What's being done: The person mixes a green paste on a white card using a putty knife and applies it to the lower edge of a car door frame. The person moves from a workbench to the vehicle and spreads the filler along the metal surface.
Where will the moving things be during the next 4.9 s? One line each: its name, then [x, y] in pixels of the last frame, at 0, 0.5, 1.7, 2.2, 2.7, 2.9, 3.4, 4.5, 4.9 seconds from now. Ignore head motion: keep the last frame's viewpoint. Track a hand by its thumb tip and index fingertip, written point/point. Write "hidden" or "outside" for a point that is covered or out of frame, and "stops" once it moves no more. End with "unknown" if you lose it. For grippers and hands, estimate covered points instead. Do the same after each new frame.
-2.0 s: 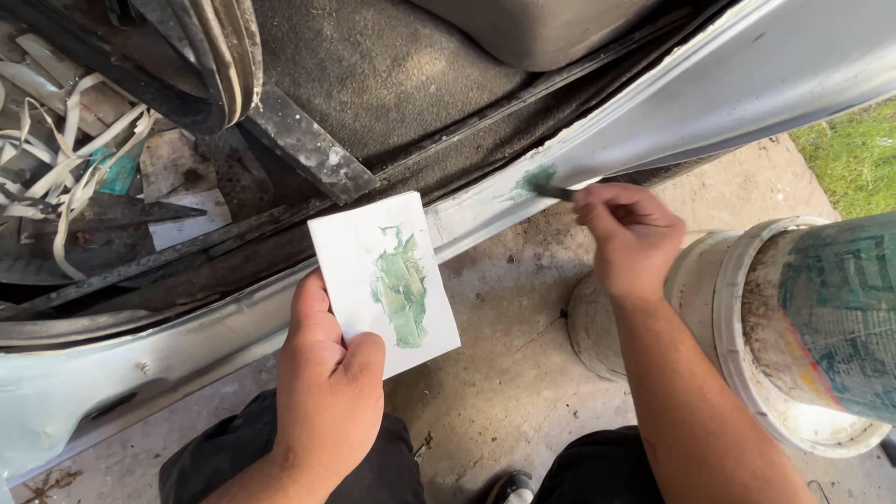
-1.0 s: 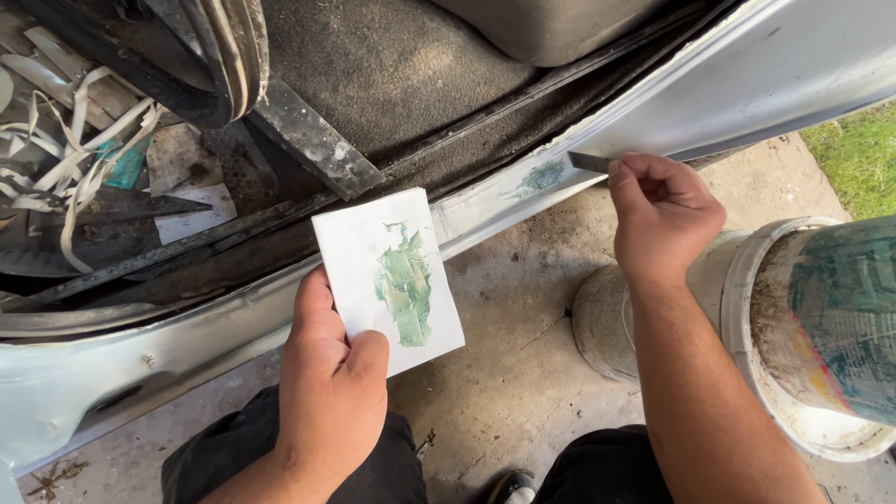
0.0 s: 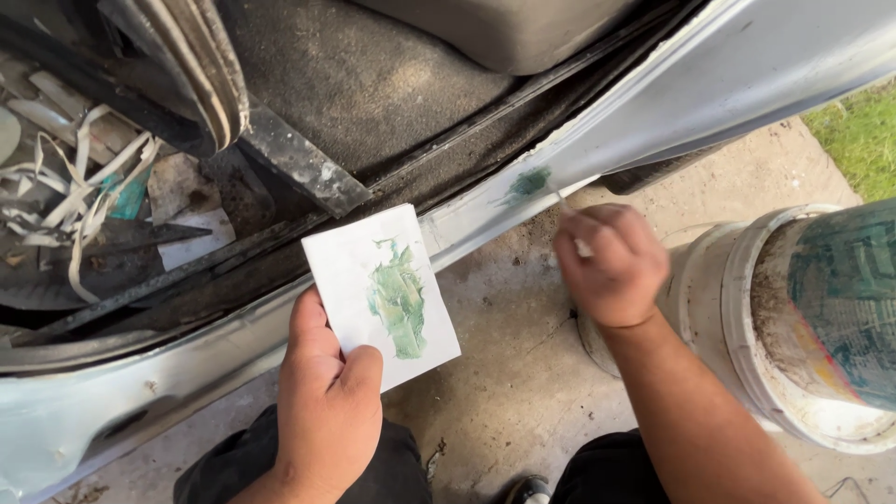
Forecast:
white card with green paste: [382, 297] [377, 298] [395, 293] [402, 298] [410, 300] [404, 300] [400, 299] [359, 289] [366, 292]
narrow metal putty knife: [564, 206] [547, 195] [459, 295] [442, 314] [467, 274] [464, 293] [447, 320] [552, 203] [551, 192]
left hand: [359, 362]/[352, 284] [356, 364]/[347, 282] [367, 360]/[367, 287] [368, 362]/[371, 287] [371, 367]/[375, 288] [368, 366]/[372, 289] [363, 364]/[361, 288] [342, 357]/[322, 282] [344, 357]/[332, 287]
right hand: [570, 208]/[571, 218] [543, 208]/[543, 218] [493, 318]/[507, 320] [479, 335]/[480, 334] [514, 284]/[516, 301] [498, 301]/[509, 313] [490, 332]/[492, 336] [569, 230]/[575, 230] [568, 218]/[573, 221]

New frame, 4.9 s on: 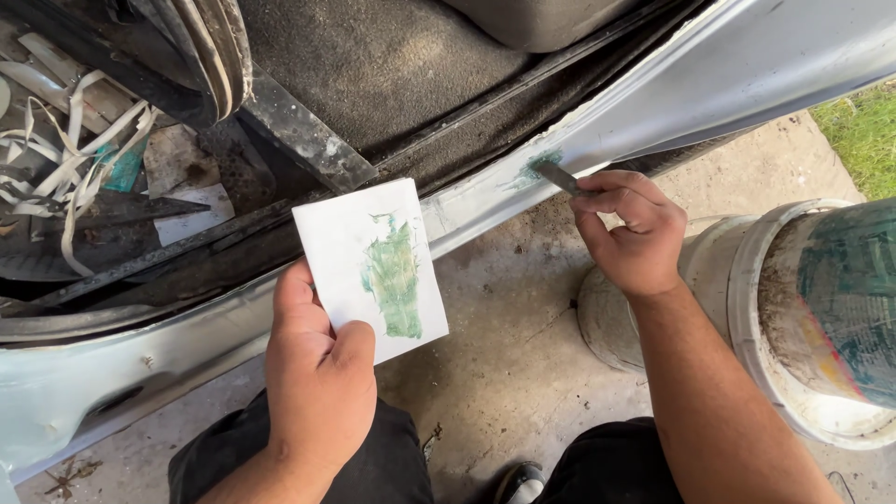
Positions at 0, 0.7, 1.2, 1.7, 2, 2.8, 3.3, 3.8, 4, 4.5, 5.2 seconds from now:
narrow metal putty knife: [561, 178] [565, 176] [568, 179] [570, 180] [585, 185] [578, 167] [572, 168] [580, 156] [581, 156] [576, 163] [592, 178]
right hand: [577, 205]/[583, 208] [579, 202]/[584, 206] [584, 202]/[586, 206] [586, 202]/[590, 208] [611, 205]/[625, 210] [601, 172]/[616, 166] [599, 169]/[612, 163] [609, 160]/[618, 156] [607, 156]/[618, 154] [609, 162]/[620, 159] [613, 178]/[621, 181]

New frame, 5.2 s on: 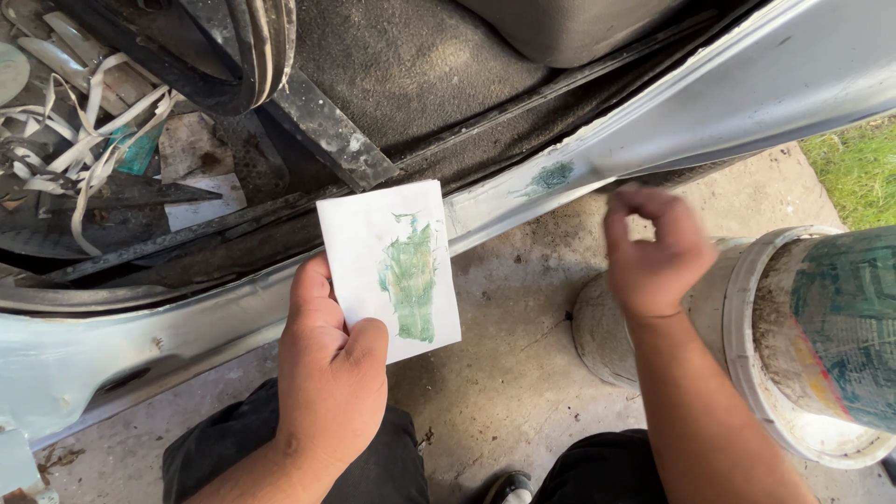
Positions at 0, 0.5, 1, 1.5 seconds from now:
narrow metal putty knife: [599, 192] [547, 211] [554, 211] [555, 200]
right hand: [619, 193]/[627, 196] [554, 216]/[553, 232] stops

